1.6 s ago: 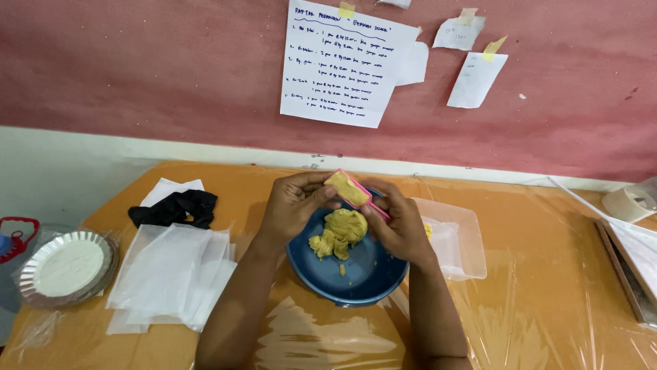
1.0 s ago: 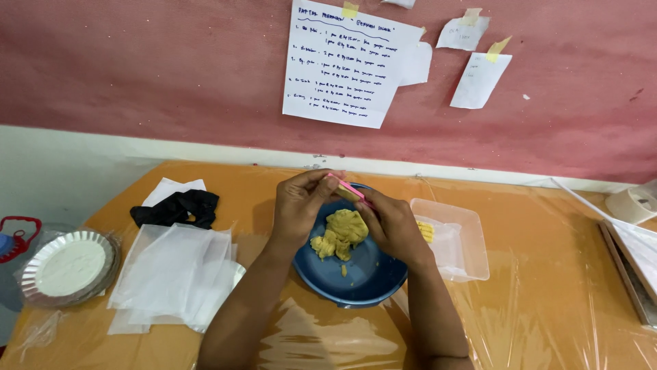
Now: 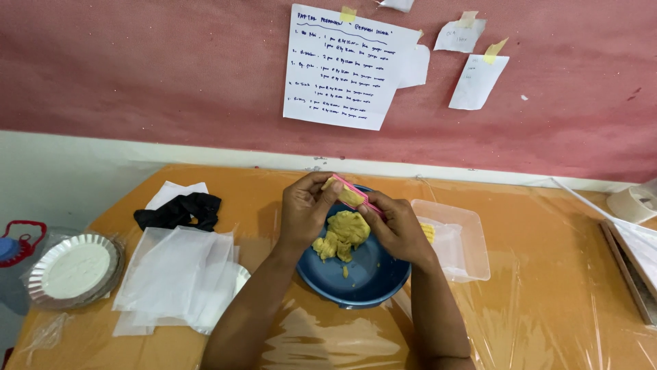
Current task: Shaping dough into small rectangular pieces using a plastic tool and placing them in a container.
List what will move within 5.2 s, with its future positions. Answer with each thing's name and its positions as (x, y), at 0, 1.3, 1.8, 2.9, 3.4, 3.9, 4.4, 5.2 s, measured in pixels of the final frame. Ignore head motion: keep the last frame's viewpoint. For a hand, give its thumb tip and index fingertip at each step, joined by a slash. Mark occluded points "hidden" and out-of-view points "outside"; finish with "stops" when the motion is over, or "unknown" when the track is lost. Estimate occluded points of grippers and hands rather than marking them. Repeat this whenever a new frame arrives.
left hand: (339, 181)/(344, 176) (347, 189)/(345, 183) (350, 189)/(346, 179) (361, 197)/(356, 195) (359, 194)/(354, 195) (357, 194)/(355, 189) stops

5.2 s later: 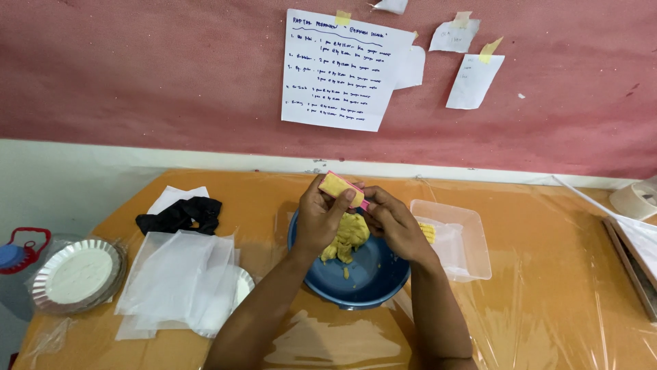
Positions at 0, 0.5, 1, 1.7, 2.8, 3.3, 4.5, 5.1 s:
pink plastic ridged paddle: (347, 192) (344, 190) (342, 189) (349, 195) (350, 193) (349, 191) (350, 199) (349, 175)
first small piece of yellow dough: (341, 190) (338, 187) (335, 185) (343, 192) (344, 190) (343, 189) (345, 199) (347, 166)
left hand: (356, 189)/(349, 189) (357, 189)/(348, 186) (356, 194)/(341, 181) (354, 191)/(348, 181) (347, 191)/(346, 187) (351, 192)/(347, 183) (336, 187)/(331, 188) (356, 195)/(350, 174)
right hand: (370, 205)/(355, 199) (367, 205)/(351, 200) (367, 206)/(348, 200) (373, 211)/(353, 205) (373, 209)/(354, 203) (376, 207)/(354, 199) (375, 214)/(352, 209) (361, 200)/(351, 186)

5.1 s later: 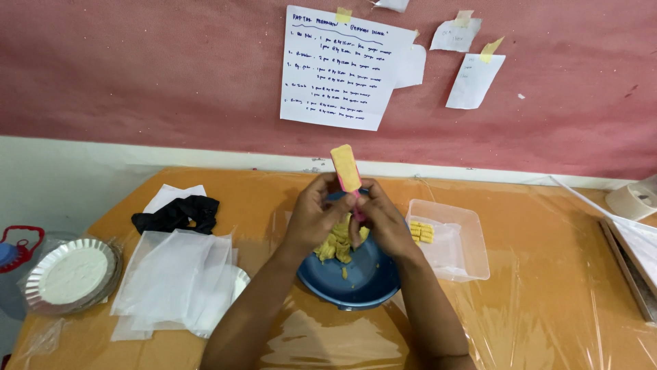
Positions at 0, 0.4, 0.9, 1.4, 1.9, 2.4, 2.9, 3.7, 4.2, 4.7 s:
pink plastic ridged paddle: (348, 177) (346, 189) (344, 212) (345, 221) (339, 211) (338, 213) (354, 207) stops
first small piece of yellow dough: (346, 168) (346, 181) (349, 211) (353, 218) (345, 209) (344, 211) (365, 205) stops
left hand: (355, 196)/(349, 176) (348, 203)/(356, 186) (324, 217)/(343, 201) (334, 242)/(352, 209) (323, 228)/(342, 199) (320, 227)/(344, 199) (333, 225)/(343, 201) (324, 222)/(337, 208) stops
right hand: (361, 202)/(350, 188) (345, 217)/(345, 205) (394, 192)/(381, 200) (379, 199)/(372, 217) (378, 206)/(368, 202) (365, 211)/(364, 204) (351, 210)/(376, 161) (339, 214)/(371, 160) (335, 219)/(383, 151) (341, 215)/(387, 152)

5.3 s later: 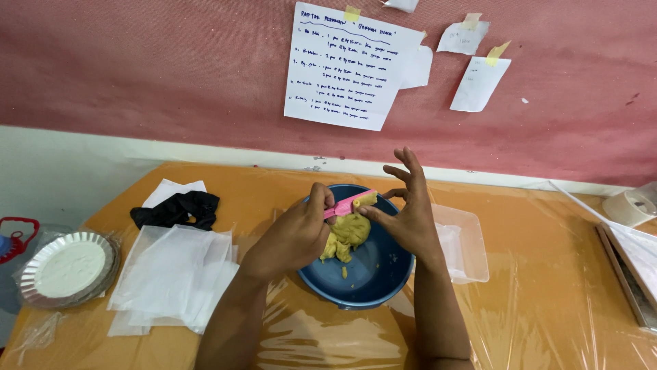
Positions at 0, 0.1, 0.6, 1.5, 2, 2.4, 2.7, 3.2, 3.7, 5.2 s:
pink plastic ridged paddle: (348, 205) (348, 205) (352, 207) (351, 209) (348, 206) (346, 203) (347, 205) (358, 216) (359, 215) (357, 201)
first small piece of yellow dough: (364, 201) (364, 201) (367, 206) (373, 204) (374, 201) (372, 195) (375, 194) (460, 162) (430, 239) (430, 241)
left hand: (320, 216)/(331, 209) (320, 218)/(330, 212) (321, 223)/(332, 211) (322, 225)/(331, 213) (320, 222)/(328, 213) (316, 223)/(325, 212) (322, 226)/(328, 206) (323, 231)/(334, 215) (323, 231)/(336, 217) (325, 222)/(333, 204)
right hand: (360, 208)/(408, 146) (361, 208)/(409, 146) (345, 222)/(395, 151) (371, 215)/(385, 168) (378, 206)/(386, 174) (374, 204)/(376, 191) (375, 202)/(383, 189) (460, 164)/(467, 158) (433, 248)/(429, 239) (452, 223)/(446, 214)

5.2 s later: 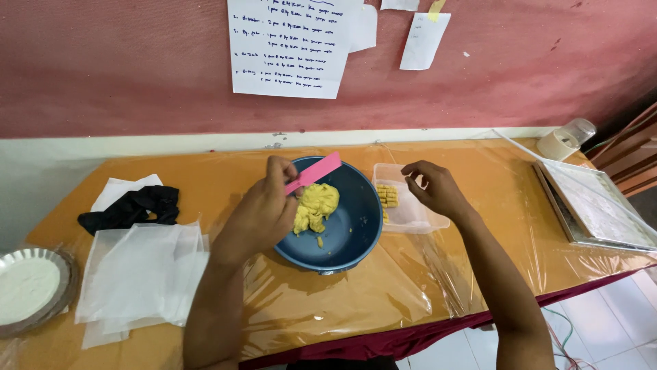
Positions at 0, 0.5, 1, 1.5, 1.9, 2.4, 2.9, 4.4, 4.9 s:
pink plastic ridged paddle: (315, 172) (309, 154) (302, 153) (296, 152) (295, 153) (294, 154) (288, 151) (319, 178) (326, 179)
second small piece of yellow dough: hidden hidden hidden (327, 172) (317, 175) (318, 180) (318, 177) (342, 164) (343, 172)
left hand: (286, 198)/(292, 179) (320, 181)/(319, 174) (311, 175)/(311, 171) (325, 180)/(300, 177) (318, 177)/(298, 180) (318, 182)/(297, 182) (316, 179)/(297, 177) (326, 206)/(309, 205) (342, 208)/(323, 206)
right hand: (409, 181)/(403, 173) (321, 223)/(312, 212) (319, 227)/(311, 213) (328, 173)/(330, 166) (325, 176)/(326, 165) (325, 184)/(325, 174) (327, 177)/(332, 171) (340, 169)/(349, 146) (337, 178)/(345, 165)

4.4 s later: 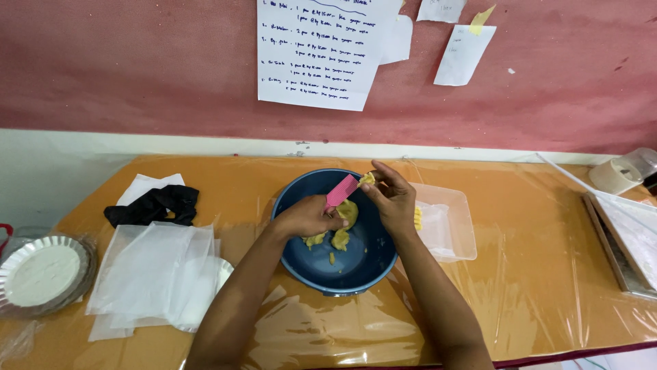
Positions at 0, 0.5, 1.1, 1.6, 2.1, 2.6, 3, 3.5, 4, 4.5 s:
pink plastic ridged paddle: (341, 192) (347, 195) (348, 190) (352, 193) (360, 189) (373, 194) (371, 200) (373, 210) (370, 205) (369, 203)
second small piece of yellow dough: (366, 180) (365, 190) (363, 194) (357, 196) (363, 195) (371, 201) (371, 202) (372, 209) (369, 207) (368, 204)
left hand: (345, 222)/(328, 219) (361, 227)/(342, 223) (360, 225)/(340, 219) (364, 225)/(342, 223) (356, 193)/(347, 225) (361, 199)/(353, 232) (355, 221)/(357, 232) (356, 227)/(360, 239) (354, 224)/(351, 242) (359, 220)/(363, 228)
right hand: (363, 185)/(375, 162) (358, 195)/(368, 182) (365, 202)/(360, 190) (357, 200)/(358, 193) (365, 199)/(363, 189) (365, 202)/(377, 194) (368, 194)/(367, 197) (365, 203)/(359, 225) (372, 202)/(354, 204) (365, 197)/(358, 222)

